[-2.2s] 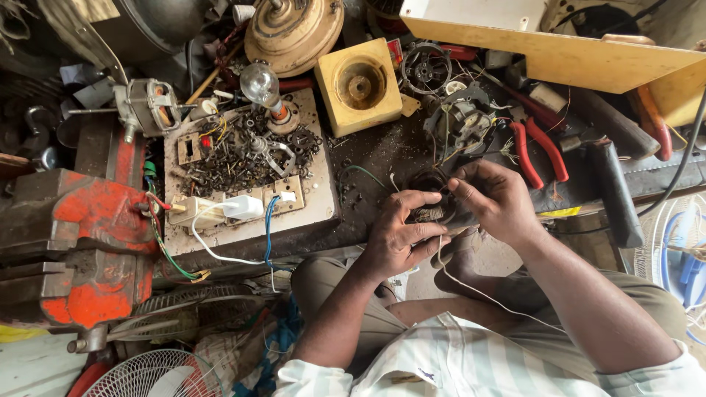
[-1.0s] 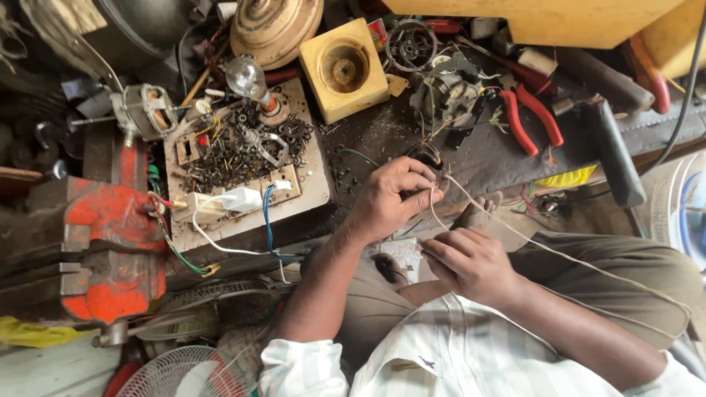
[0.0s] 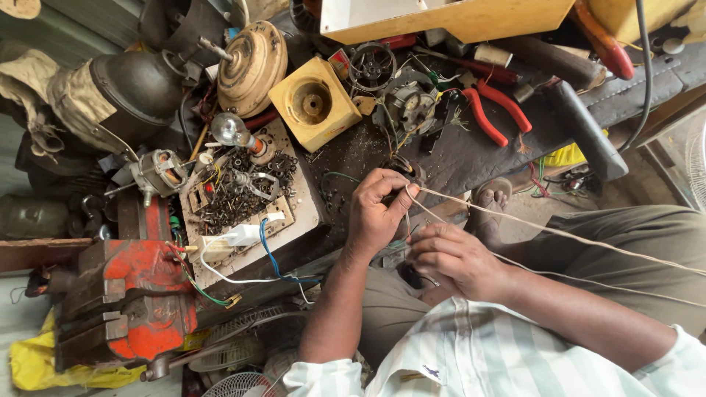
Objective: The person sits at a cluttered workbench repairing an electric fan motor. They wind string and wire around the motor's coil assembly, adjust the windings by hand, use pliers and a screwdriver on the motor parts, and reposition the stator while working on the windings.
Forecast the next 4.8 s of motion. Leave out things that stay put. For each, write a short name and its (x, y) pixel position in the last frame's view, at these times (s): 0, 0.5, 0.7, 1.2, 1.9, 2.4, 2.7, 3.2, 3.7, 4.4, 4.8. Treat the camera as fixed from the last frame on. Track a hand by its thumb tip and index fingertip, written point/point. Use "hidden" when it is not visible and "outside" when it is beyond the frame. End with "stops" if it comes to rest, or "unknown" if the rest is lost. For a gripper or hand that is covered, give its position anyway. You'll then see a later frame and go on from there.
length of white string: (485, 212) (451, 219) (444, 236) (529, 270) (464, 231) (413, 204) (431, 218) (424, 218) (419, 207) (421, 218) (439, 239)
left hand: (414, 186)/(409, 185) (416, 186)/(408, 187) (417, 186)/(408, 188) (433, 198)/(423, 197) (418, 185)/(405, 189) (415, 205)/(407, 201) (425, 221)/(420, 211) (414, 197)/(405, 196) (419, 181)/(406, 186) (419, 185)/(411, 188) (414, 187)/(411, 190)
right hand: (421, 278)/(415, 261) (496, 255)/(488, 257) (488, 271)/(486, 276) (637, 364)/(646, 358) (517, 273)/(525, 256) (429, 207)/(434, 192) (425, 200)/(428, 208) (471, 255)/(477, 229) (416, 253)/(419, 238) (414, 284)/(409, 278) outside

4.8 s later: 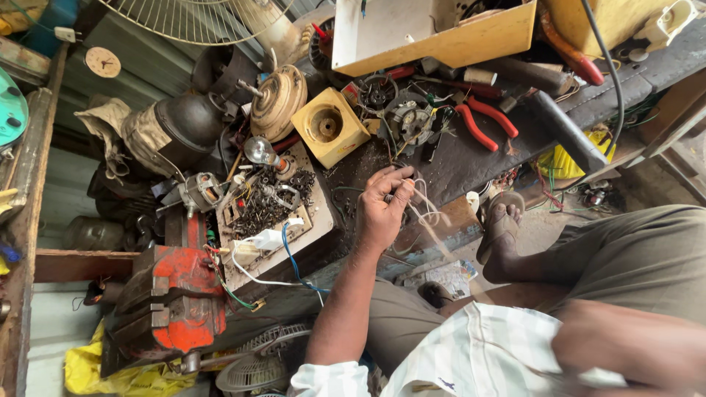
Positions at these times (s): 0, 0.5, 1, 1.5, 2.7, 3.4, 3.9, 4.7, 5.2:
length of white string: (434, 226) (466, 244) (459, 245) (523, 248) (421, 208) (418, 203) (415, 205) (422, 215) (410, 220)
left hand: (411, 184)/(410, 188) (413, 182)/(408, 184) (410, 176)/(404, 181) (410, 174)/(403, 181) (412, 193)/(416, 186) (403, 201)/(395, 185) (405, 201)/(402, 189) stops
right hand: (586, 394)/(581, 380) outside/(637, 386) (620, 355)/(615, 339) (623, 327)/(620, 308) (418, 191)/(417, 186) (415, 181)/(410, 177) (403, 177)/(401, 174) (424, 223)/(428, 213) (418, 238)/(422, 231)

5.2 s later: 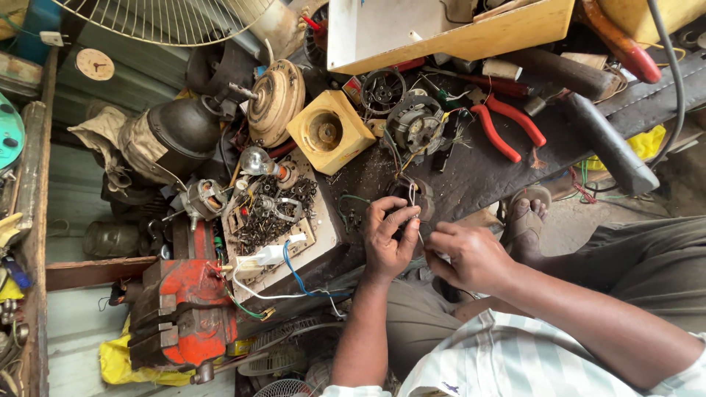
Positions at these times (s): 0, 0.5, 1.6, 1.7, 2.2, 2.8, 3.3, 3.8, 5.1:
length of white string: (421, 239) (442, 259) (458, 246) (458, 245) (461, 250) (471, 253) (483, 249) (481, 249) (492, 270)
left hand: (415, 220)/(416, 209) (415, 220)/(415, 209) (422, 209)/(416, 195) (423, 207)/(417, 194) (429, 208)/(422, 196) (425, 212)/(418, 200) (423, 217)/(414, 204) (412, 215)/(401, 196) (476, 272)/(477, 262)
right hand: (431, 259)/(435, 252) (478, 305)/(482, 305) (488, 276)/(495, 276) (490, 273)/(496, 274) (506, 294)/(510, 293) (513, 293)/(522, 295) (516, 282)/(519, 287) (527, 286)/(533, 291) (554, 256)/(549, 229)

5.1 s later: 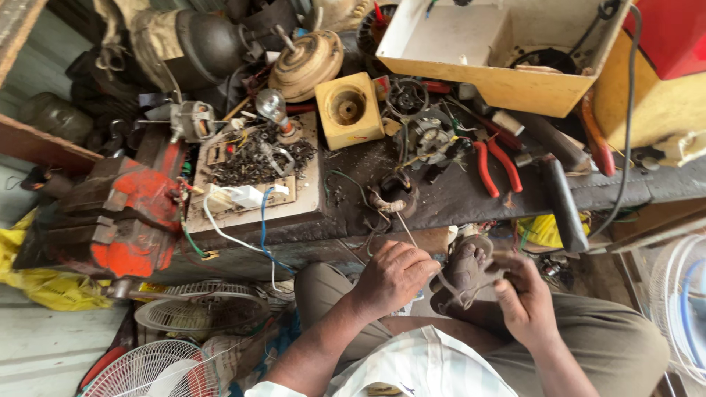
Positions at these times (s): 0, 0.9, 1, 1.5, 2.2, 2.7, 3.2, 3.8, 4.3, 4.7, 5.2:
length of white string: (441, 278) (440, 298) (438, 294) (438, 291) (435, 281) (435, 283) (432, 271) (424, 236) (416, 219) (413, 226) (409, 220)
left hand: (429, 274)/(435, 265) (447, 308)/(445, 294) (447, 304)/(445, 290) (440, 284)/(441, 278) (442, 298)/(439, 290) (439, 297)/(435, 290) (437, 295)/(433, 282) (390, 217)/(372, 184) (391, 217)/(377, 192) (389, 206)/(375, 188) (392, 213)/(372, 185)
right hand: (492, 283)/(494, 262) (467, 308)/(461, 247) (483, 303)/(467, 245) (451, 290)/(467, 255) (445, 286)/(446, 275) (439, 296)/(439, 284) (441, 283)/(436, 272) (436, 183)/(438, 181) (429, 198)/(432, 190) (430, 212)/(433, 201) (426, 194)/(427, 187)

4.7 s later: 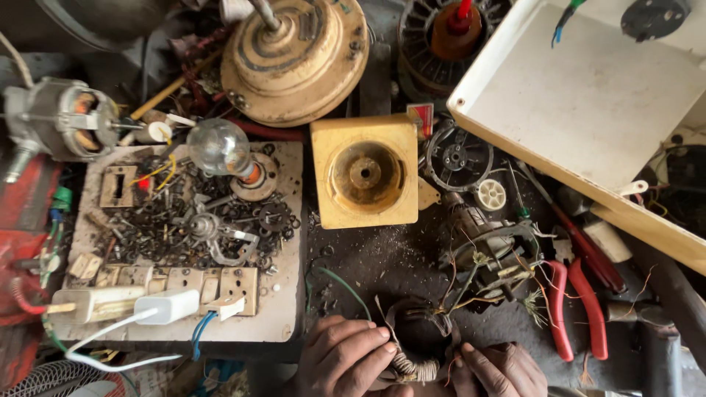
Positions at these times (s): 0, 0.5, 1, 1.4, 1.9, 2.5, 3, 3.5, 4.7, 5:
motor stator with coil windings: (419, 342) (424, 350) (431, 371) (431, 391) (431, 391) (431, 391) (431, 391) (431, 391) (423, 390) (424, 373)
length of white string: (430, 373) (432, 388) outside outside outside outside outside outside outside outside
left hand: (412, 387)/(390, 343) (414, 396)/(389, 344) outside/(388, 361) outside outside outside outside outside outside/(416, 384) outside/(413, 368)
right hand: (455, 347)/(467, 343) (464, 346)/(473, 347) (474, 356)/(482, 357) outside outside outside outside outside outside (501, 345)/(497, 345)

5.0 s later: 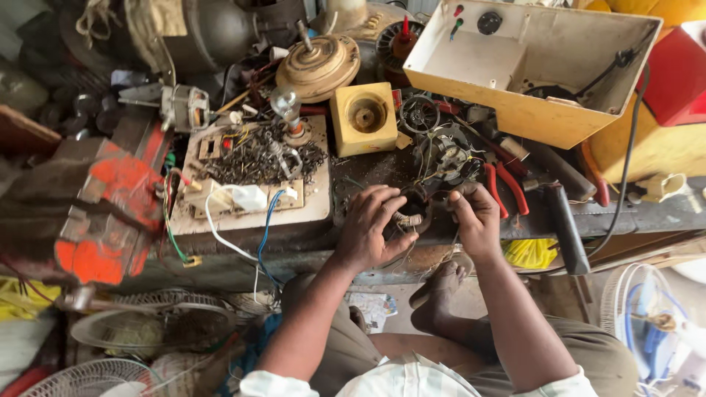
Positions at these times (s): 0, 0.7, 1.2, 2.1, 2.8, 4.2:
length of white string: (447, 251) (408, 250) (408, 250) (408, 250) (408, 250) (429, 244)
left hand: (414, 235)/(402, 195) (381, 210)/(383, 203) (385, 211)/(389, 208) (381, 214)/(381, 211) (384, 215)/(383, 211) (386, 209)/(389, 196)
right hand: (451, 187)/(450, 191) (435, 195)/(435, 198) (433, 194)/(433, 196) (438, 195)/(428, 186) (413, 226)/(412, 206) (432, 208)/(428, 209)

